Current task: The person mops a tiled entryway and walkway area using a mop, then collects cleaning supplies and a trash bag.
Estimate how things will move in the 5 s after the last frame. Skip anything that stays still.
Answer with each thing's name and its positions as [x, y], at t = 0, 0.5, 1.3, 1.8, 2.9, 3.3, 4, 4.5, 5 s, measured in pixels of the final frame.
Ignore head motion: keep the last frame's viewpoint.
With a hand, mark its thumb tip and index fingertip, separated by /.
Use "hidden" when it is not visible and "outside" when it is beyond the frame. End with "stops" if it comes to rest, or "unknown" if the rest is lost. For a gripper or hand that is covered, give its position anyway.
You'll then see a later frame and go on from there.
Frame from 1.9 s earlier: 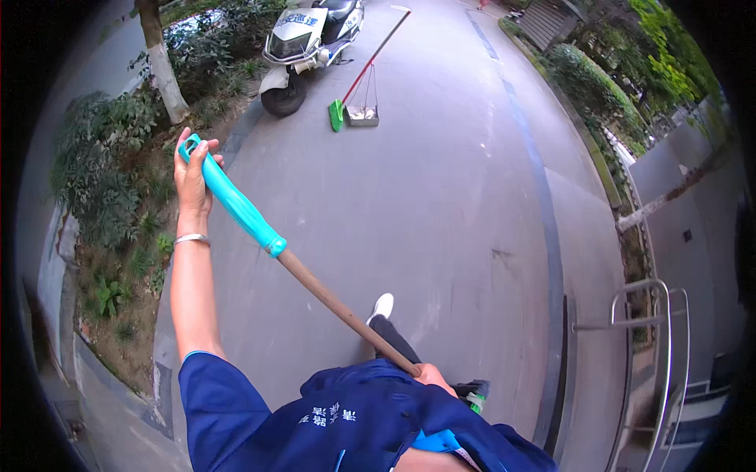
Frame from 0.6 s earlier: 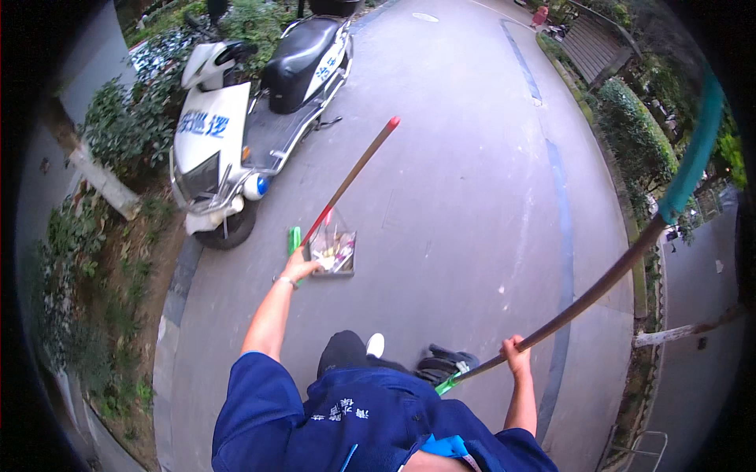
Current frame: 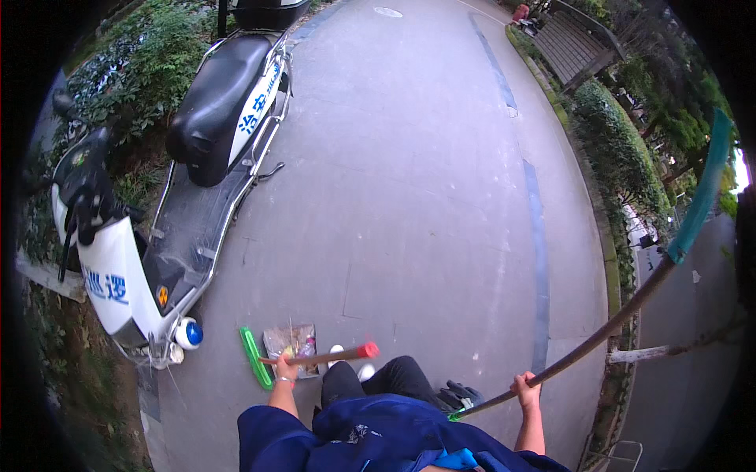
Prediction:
mop with wooden handle and teal grip: [543, 376] [549, 258] [524, 99] [505, 66] [494, 37] [495, 30] [486, 23] [480, 15] [472, 6]
green broom with red and wooden handle: [295, 360] [241, 263] [331, 58] [352, 34] [389, 10] [409, 5] [410, 5] outside outside
metal dustpan with wire handle: [292, 348] [301, 287] [373, 82] [380, 55] [407, 21] [422, 15] [423, 13] [425, 8] [423, 1]
clear plastic bottle with magenta label: [316, 345] [321, 284] [383, 78] [388, 49] [411, 19] [425, 16] [426, 12] [428, 8] [425, 1]
left hand: [298, 362]/[289, 360] [260, 267]/[256, 272] [335, 69]/[333, 72] [355, 42]/[353, 44] [390, 13]/[389, 15] [411, 8]/[409, 9] [412, 6]/[411, 7] [413, 0]/[412, 1] outside
right hand: [516, 376]/[520, 383] [529, 257]/[533, 261] [535, 94]/[535, 97] [513, 62]/[513, 65] [490, 36]/[491, 37] [493, 29]/[494, 30] [480, 24]/[481, 24] [475, 15]/[476, 15] [467, 6]/[468, 7]

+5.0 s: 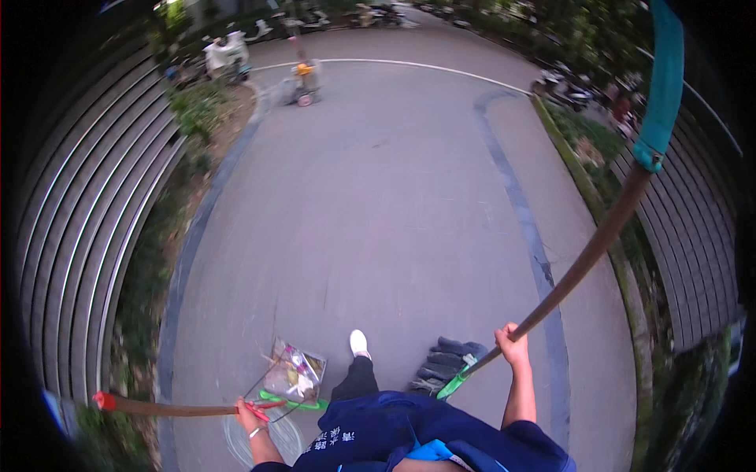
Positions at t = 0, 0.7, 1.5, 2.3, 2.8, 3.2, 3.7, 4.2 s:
mop with wooden handle and teal grip: [523, 328] [465, 198] [432, 127] [364, 60] [331, 25] [309, 22] [301, 38] [294, 42]
green broom with red and wooden handle: [230, 411] [222, 269] [267, 159] [273, 124] [261, 110] [259, 100] [248, 101] [244, 99]
metal dustpan with wire handle: [294, 374] [284, 260] [301, 164] [296, 120] [285, 108] [274, 100] [270, 100] [263, 100]
clear plastic bottle with magenta label: [300, 363] [296, 257] [307, 161] [298, 118] [287, 107] [274, 98] [272, 98] [266, 99]
left hand: [239, 398]/[243, 402] [233, 264]/[233, 268] [274, 157]/[273, 160] [278, 122]/[278, 124] [266, 110]/[266, 111] [261, 101]/[262, 102] [254, 101]/[254, 102] [249, 100]/[250, 101]
right hand: [497, 330]/[503, 339] [446, 197]/[450, 202] [419, 124]/[421, 126] [361, 60]/[364, 61] [338, 5]/[339, 8] [312, 4]/[315, 7] [301, 35]/[302, 36] [294, 36]/[295, 38]

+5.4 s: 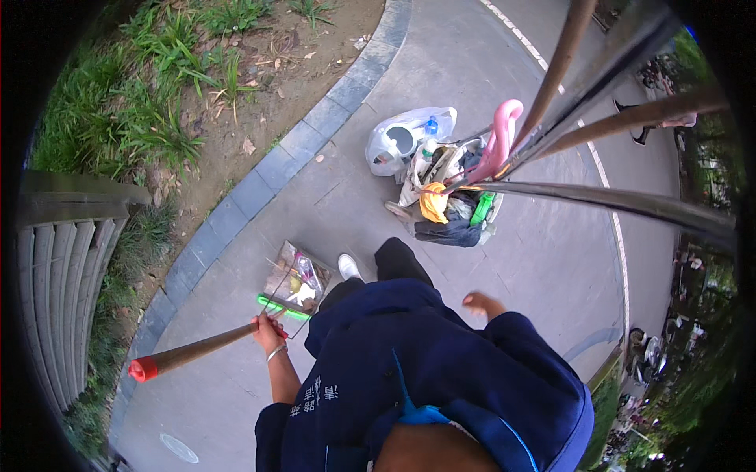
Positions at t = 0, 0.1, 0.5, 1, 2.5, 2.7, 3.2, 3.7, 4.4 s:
green broom with red and wooden handle: [242, 332] [241, 332] [252, 313] [258, 245] [314, 105] [327, 124] [391, 91] [395, 71] [362, 48]
metal dustpan with wire handle: [297, 281] [292, 278] [289, 229] [316, 169] [278, 94] [283, 98] [320, 42] [329, 12] outside
translucent plastic trash bag: [404, 139] [404, 139] [404, 139] [411, 136] [357, 108] [333, 120] [347, 75] [341, 44] [326, 29]
clear plastic bottle with magenta label: [306, 269] [302, 267] [299, 217] [325, 165] hidden hidden hidden hidden [381, 97]
left hand: [263, 312]/[261, 316] [261, 310]/[259, 314] [264, 288]/[259, 295] [275, 231]/[268, 234] [318, 108]/[304, 103] [333, 126]/[317, 115] [383, 104]/[377, 80] [383, 83]/[389, 62] [359, 59]/[362, 38]
right hand: [462, 302]/[464, 302] [451, 317]/[452, 317] [411, 197]/[411, 198] [395, 174]/[403, 168] [320, 136]/[317, 115] [353, 151]/[336, 139] [387, 96]/[385, 94] [385, 123]/[387, 123] [381, 101]/[379, 93]

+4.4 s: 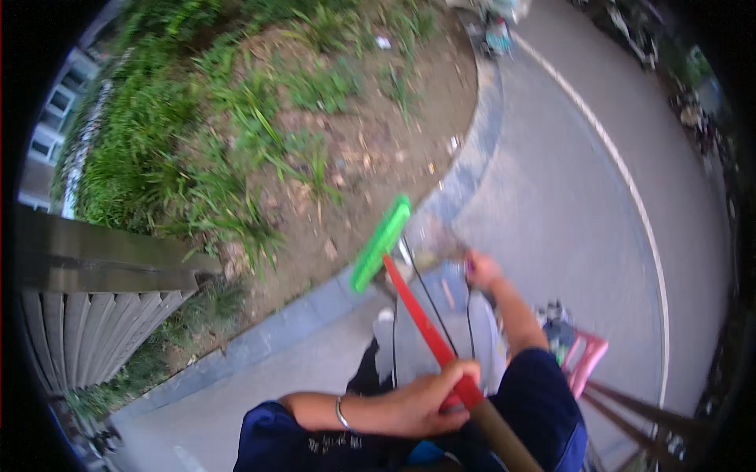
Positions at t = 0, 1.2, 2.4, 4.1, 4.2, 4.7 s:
green broom with red and wooden handle: [472, 399] [397, 263] [341, 269] [422, 154] [435, 135] [490, 98]
metal dustpan with wire handle: [428, 250] [417, 273] [366, 277] [396, 155] [416, 138] [480, 90]
translucent plastic trash bag: [443, 330] [450, 336] [428, 314] [484, 189] [494, 175] [524, 136]
clear plastic bottle with magenta label: [470, 268] [497, 353] [442, 328] [489, 208] [503, 196] [534, 157]
left hand: [467, 416]/[475, 379] [407, 285]/[395, 269] [350, 278]/[342, 276] [421, 163]/[413, 156] [440, 143]/[432, 135] [492, 105]/[486, 96]
right hand: [470, 273]/[469, 262] [517, 377]/[515, 379] [602, 384]/[605, 377] [604, 329]/[593, 329] [598, 338]/[588, 338] [536, 277]/[532, 282]

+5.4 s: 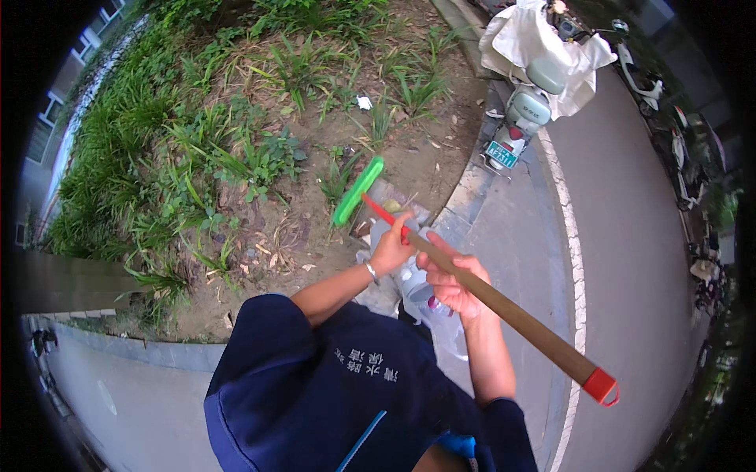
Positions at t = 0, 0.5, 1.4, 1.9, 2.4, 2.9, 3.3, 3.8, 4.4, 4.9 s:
green broom with red and wooden handle: [416, 240] [450, 124] [417, 121] [423, 125] [413, 129] [412, 134] [422, 128] [415, 152] [400, 131] [320, 140]
metal dustpan with wire handle: [384, 206] [378, 141] [325, 123] [322, 120] [320, 122] [322, 120] [322, 123] [320, 121] [324, 112] [297, 100]
translucent plastic trash bag: [423, 289] [422, 193] [366, 149] [361, 146] [359, 146] [362, 145] [361, 148] [360, 145] [361, 140] [344, 108]
clear plastic bottle with magenta label: [439, 303] [443, 217] [374, 161] [375, 160] [377, 159] [378, 157] [378, 159] hidden hidden hidden
white paper scrap: [364, 103] [364, 103] [349, 116] [354, 119] [340, 126] [346, 127] [329, 120] [337, 134] [340, 128] [340, 128]
left hand: [415, 244]/[409, 215] [369, 161]/[352, 136] [352, 134]/[351, 130] [345, 129]/[343, 126] [345, 129]/[344, 127] [345, 127]/[344, 126] [345, 131]/[344, 128] [346, 130]/[344, 128] [347, 134]/[345, 133] [313, 123]/[312, 125]
right hand: [462, 258]/[432, 234] [459, 167]/[456, 162] [458, 139]/[452, 133] [477, 144]/[467, 132] [463, 143]/[454, 137] [460, 156]/[450, 140] [483, 140]/[471, 137] [453, 164]/[453, 170] [462, 162]/[459, 153] [424, 140]/[408, 132]

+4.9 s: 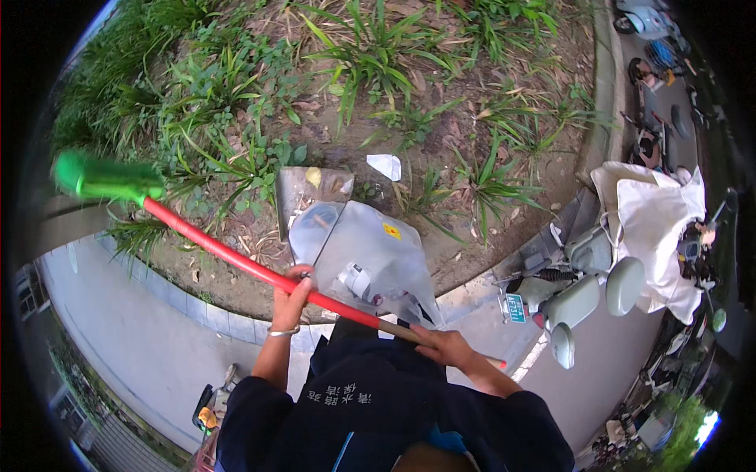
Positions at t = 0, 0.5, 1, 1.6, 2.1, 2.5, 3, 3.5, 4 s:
green broom with red and wooden handle: [313, 297] [299, 356] [300, 387] [333, 395] [323, 442] [307, 451] [298, 461] [301, 458] [281, 437]
metal dustpan with wire handle: [313, 197] [284, 241] [294, 276] [262, 299] [238, 344] [249, 419] outside [299, 457] [298, 443]
translucent plastic trash bag: [364, 262] [358, 244] [361, 276] [325, 299] [296, 372] [282, 426] [271, 444] [274, 455] [285, 447]
clear plastic bottle with magenta label: hidden [390, 256] [392, 274] hidden hidden hidden [263, 434] [256, 449] [275, 448]
white paper scrap: [385, 165] [385, 165] [387, 164] [292, 194] [285, 290] [246, 434] outside hidden hidden
left hand: [310, 280]/[312, 270] [293, 345]/[284, 339] [309, 379]/[298, 380] [330, 384]/[319, 377] [329, 429]/[324, 418] [308, 445]/[303, 439] [291, 460]/[289, 458] outside [316, 452]/[315, 450]
right hand: [421, 349]/[416, 325] [417, 187]/[415, 183] [408, 188]/[406, 177] [315, 194]/[302, 188] [288, 276]/[283, 281] [255, 320]/[253, 320] [266, 288]/[267, 284] [176, 410]/[177, 409] [191, 452]/[193, 451]

